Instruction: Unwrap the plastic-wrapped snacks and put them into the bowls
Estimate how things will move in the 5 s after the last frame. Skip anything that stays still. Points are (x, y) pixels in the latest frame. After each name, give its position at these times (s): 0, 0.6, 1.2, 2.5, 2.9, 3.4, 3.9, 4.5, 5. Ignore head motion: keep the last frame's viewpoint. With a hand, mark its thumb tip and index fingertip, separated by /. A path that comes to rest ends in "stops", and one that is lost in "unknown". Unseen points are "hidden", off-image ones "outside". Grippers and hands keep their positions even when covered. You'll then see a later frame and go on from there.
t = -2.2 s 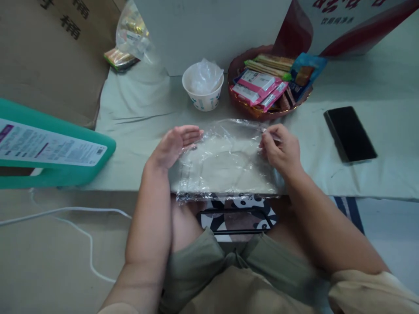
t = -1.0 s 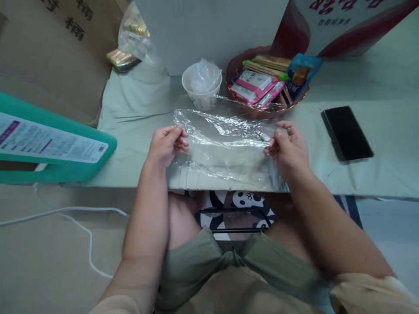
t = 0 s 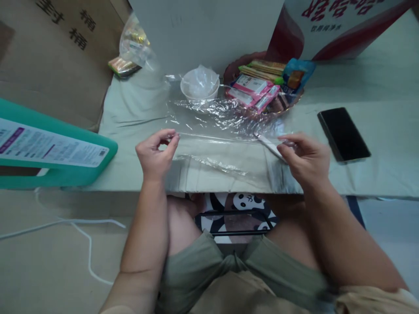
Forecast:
clear plastic wrap sheet: (226, 126) (228, 161) (234, 199) (220, 127) (233, 146) (228, 154) (226, 161) (228, 150) (191, 73)
left hand: (178, 136)/(174, 133) (171, 123)/(170, 134) (211, 145)/(202, 154) (211, 149)/(195, 122) (214, 155)/(214, 155) (218, 147)/(213, 143) (209, 147)/(212, 153) (230, 148)/(229, 139) (185, 87)/(186, 86)
right hand: (275, 145)/(277, 139) (279, 137)/(279, 134) (218, 178)/(216, 157) (240, 162)/(237, 147) (247, 155)/(246, 156) (238, 155)/(244, 157) (249, 149)/(244, 155) (244, 142)/(236, 149) (234, 138)/(233, 145)

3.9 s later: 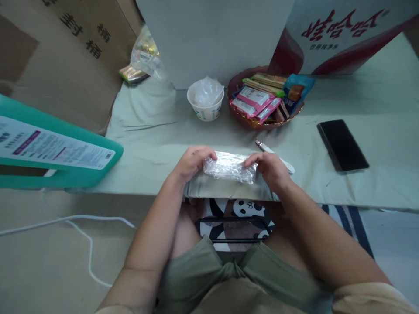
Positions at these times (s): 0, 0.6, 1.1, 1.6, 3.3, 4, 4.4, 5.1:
clear plastic wrap sheet: (229, 167) (231, 157) (199, 83) hidden hidden hidden hidden hidden
clear plastic snack wrapping: (134, 75) (134, 75) (134, 75) (134, 75) (124, 100) (246, 139) (231, 136) (227, 139)
white utility knife: (274, 156) (274, 156) (274, 156) (274, 156) hidden hidden (268, 150) (250, 135)
white paper bowl: (206, 101) (206, 101) (206, 101) (201, 92) (206, 94) stops
left hand: (213, 153)/(216, 159) (234, 155)/(233, 146) (192, 96)/(193, 95) (213, 112)/(209, 103) (190, 147)/(194, 145) (218, 151)/(223, 148) (234, 132)/(221, 130) (237, 148)/(223, 130)
right hand: (251, 157)/(247, 161) (247, 150)/(239, 155) (237, 145)/(236, 151) (270, 125)/(270, 129) (121, 111)/(112, 101) (246, 146)/(250, 132) (273, 152)/(273, 144) (242, 144)/(253, 147)

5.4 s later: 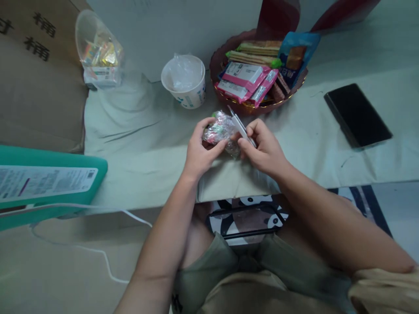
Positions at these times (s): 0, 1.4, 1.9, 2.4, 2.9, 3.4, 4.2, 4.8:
clear plastic snack wrapping: (221, 133) (209, 139) (214, 138) (226, 148) (224, 147) (232, 146) (225, 157) (225, 150)
red-edged brown snack packet: hidden hidden hidden (225, 148) (231, 146) (233, 145) (232, 157) (229, 153)
green-edged tan snack packet: hidden hidden hidden hidden (231, 159) (236, 157) (226, 174) (224, 173)
white utility knife: (241, 128) (274, 138) stops
left hand: (232, 140)/(214, 120) (201, 139)/(190, 134) (212, 143)/(204, 128) (221, 147)/(213, 129) (171, 129)/(167, 134) (214, 162)/(213, 154) (213, 145)/(209, 149) (199, 140)/(199, 145)

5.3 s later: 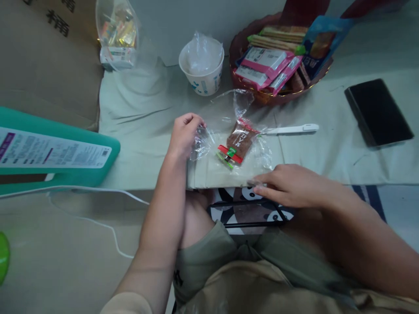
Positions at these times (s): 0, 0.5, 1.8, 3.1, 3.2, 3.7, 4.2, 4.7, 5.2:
clear plastic snack wrapping: (234, 135) (240, 139) (220, 119) (219, 120) (219, 120) (234, 125) (219, 142) (217, 148) (216, 151)
red-edged brown snack packet: (239, 141) (237, 142) outside outside outside (296, 78) (304, 82) stops
green-edged tan snack packet: (228, 160) (228, 161) (284, 7) (252, 40) stops
left hand: (202, 121)/(203, 125) (219, 126)/(217, 131) (178, 110)/(176, 124) (183, 106)/(180, 122) (183, 107)/(180, 121) (187, 107)/(184, 121) (180, 113)/(181, 118) (175, 131)/(176, 138) (170, 134)/(171, 140)
right hand: (256, 184)/(258, 188) (249, 153)/(251, 142) (307, 5)/outside outside (337, 13)/outside (304, 76)/(290, 75) (249, 166)/(246, 167) (268, 148)/(264, 137) (247, 193)/(232, 173)

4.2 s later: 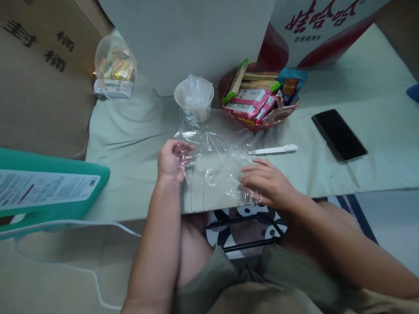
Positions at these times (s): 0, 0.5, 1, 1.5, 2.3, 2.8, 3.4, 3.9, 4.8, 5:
clear plastic snack wrapping: (216, 166) (213, 170) (212, 173) (237, 172) (226, 171) (232, 191) (227, 210) (231, 156) (234, 183) (227, 177)
left hand: (178, 141)/(179, 145) (172, 157)/(173, 163) (167, 160)/(168, 166) (215, 211)/(212, 180) (185, 164)/(185, 163) (202, 182)/(196, 161) (200, 178)/(194, 151) (221, 165)/(205, 142) (212, 161)/(209, 159) (209, 158)/(205, 145)
right hand: (246, 187)/(243, 188) (260, 169)/(255, 158) (245, 213)/(230, 194) (278, 154)/(270, 163) (264, 164)/(269, 142) (260, 189)/(261, 157) (236, 206)/(232, 199) (238, 161)/(246, 142) (250, 165)/(249, 158) (239, 173)/(244, 168)

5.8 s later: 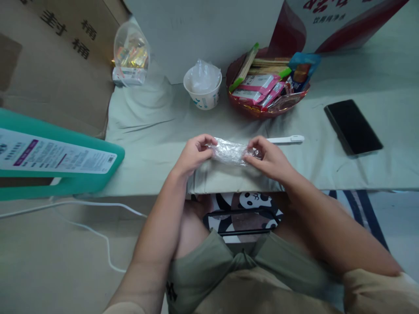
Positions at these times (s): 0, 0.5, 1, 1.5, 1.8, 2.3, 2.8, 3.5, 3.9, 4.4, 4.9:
clear plastic snack wrapping: (230, 152) (240, 155) (209, 127) hidden hidden hidden hidden hidden hidden hidden hidden
red-edged brown snack packet: (288, 102) (288, 102) (288, 102) (288, 102) (288, 102) (288, 102) outside outside outside outside hidden
green-edged tan snack packet: (244, 67) (244, 67) (244, 67) (244, 67) (244, 67) (244, 67) outside outside outside outside hidden
white paper bowl: (203, 87) (203, 87) (203, 87) (203, 87) (196, 77) (203, 74) (309, 4) outside outside outside hidden
red snack bowl: (268, 85) (268, 85) (268, 85) (268, 85) (268, 85) (268, 82) outside outside outside outside outside
left hand: (215, 151)/(215, 145) (240, 151)/(236, 139) (205, 128)/(198, 122) (204, 81)/(204, 86) (209, 95)/(202, 94) (207, 91)/(206, 84) (295, 35)/(293, 34) (358, 49)/(358, 44) (329, 70)/(332, 68) (327, 71)/(332, 68) (325, 73)/(330, 70)
right hand: (245, 155)/(246, 151) (243, 158)/(245, 158) (254, 128)/(246, 135) (258, 123)/(255, 133) (296, 101)/(299, 102) (281, 103)/(278, 99) (398, 97)/(400, 90) outside (406, 99)/(412, 103) outside unknown

